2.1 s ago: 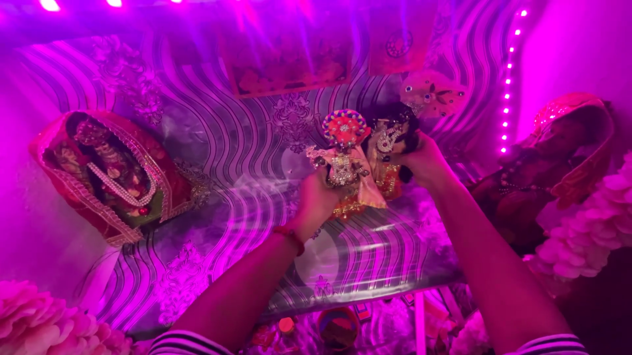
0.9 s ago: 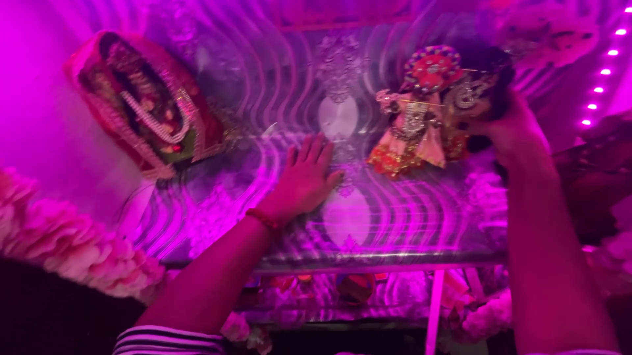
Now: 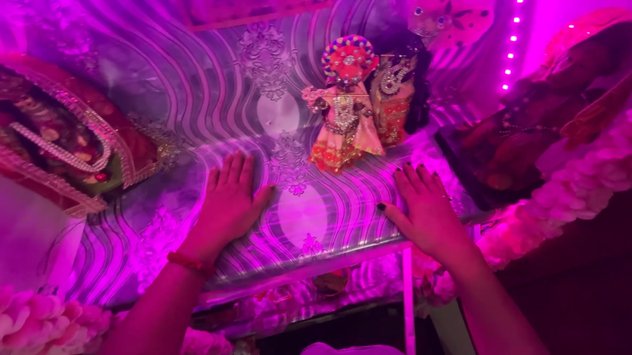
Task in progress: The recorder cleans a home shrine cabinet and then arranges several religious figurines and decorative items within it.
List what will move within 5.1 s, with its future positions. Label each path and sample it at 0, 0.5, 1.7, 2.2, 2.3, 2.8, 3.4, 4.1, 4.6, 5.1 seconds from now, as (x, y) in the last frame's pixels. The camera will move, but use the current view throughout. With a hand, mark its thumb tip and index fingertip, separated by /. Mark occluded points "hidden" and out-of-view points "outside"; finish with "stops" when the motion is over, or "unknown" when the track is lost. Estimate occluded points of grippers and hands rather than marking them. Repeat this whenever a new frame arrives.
Krishna figurine with red crown and flute: (345, 108) (345, 108) (366, 114) (355, 104) (357, 101) (355, 103) (359, 104) (359, 104) (359, 104) hidden
Radha figurine with dark veil: (397, 87) (397, 87) (415, 91) (407, 86) (408, 84) (412, 85) (418, 89) (414, 92) (414, 92) hidden
left hand: (270, 188)/(247, 154) (301, 274)/(286, 204) (365, 146)/(349, 132) (358, 131)/(339, 117) (357, 129)/(339, 112) (357, 129)/(335, 115) (339, 153)/(323, 137) (350, 327)/(336, 318) (316, 350)/(311, 351) outside
right hand: (386, 208)/(401, 170) (393, 250)/(387, 180) (403, 111)/(415, 88) (402, 102)/(402, 91) (405, 101)/(405, 87) (406, 104)/(410, 94) (417, 104)/(437, 83) (373, 257)/(370, 227) (329, 302)/(324, 284) outside/(258, 352)

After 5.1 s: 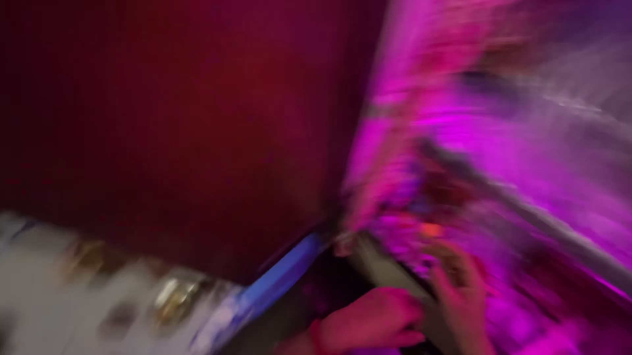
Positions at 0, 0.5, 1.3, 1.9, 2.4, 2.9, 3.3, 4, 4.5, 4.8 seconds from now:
bronze idol with gold-orange sequined veil: hidden (111, 254) (111, 254) (126, 248) (130, 247) (116, 250) (81, 293) outside (450, 341) (576, 188)
left hand: (415, 342)/(408, 328) outside (128, 281)/(100, 270) (142, 267)/(130, 251) (151, 262)/(134, 248) (137, 268)/(130, 258) (109, 317)/(109, 290) outside outside/(446, 324) (525, 208)/(568, 160)
right hand: (433, 270)/(436, 246) (253, 338)/(241, 327) (166, 304)/(168, 278) (172, 306)/(177, 282) (167, 303)/(173, 282) (177, 304)/(182, 281) (153, 320)/(163, 281) outside outside/(476, 318) (539, 227)/(625, 194)

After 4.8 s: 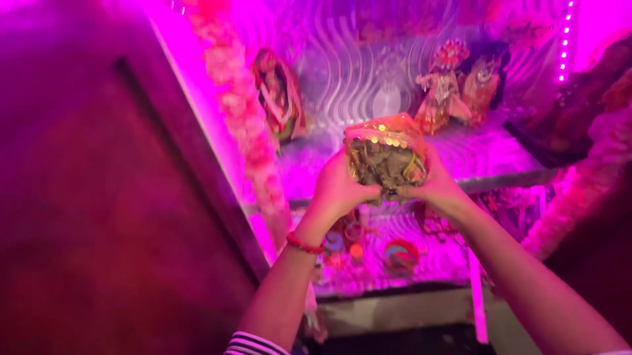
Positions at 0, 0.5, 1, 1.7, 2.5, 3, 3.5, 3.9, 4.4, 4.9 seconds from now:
bronze idol with gold-orange sequined veil: (386, 157) (357, 104) (357, 105) (381, 99) (386, 102) (380, 109) (384, 107) stops
left hand: (379, 188)/(368, 148) (355, 125)/(338, 92) (356, 124)/(344, 97) (380, 120)/(367, 93) (385, 78)/(386, 73) (368, 139)/(349, 111) (365, 138)/(359, 119) (359, 140)/(354, 115) (349, 161)/(336, 143) (348, 145)/(340, 134)
right hand: (396, 191)/(405, 142) (369, 132)/(371, 101) (369, 133)/(375, 105) (388, 126)/(410, 94) (397, 125)/(407, 85) (390, 132)/(405, 100) (389, 132)/(409, 94) (389, 138)/(408, 101) (383, 180)/(387, 155) (401, 147)/(407, 131)

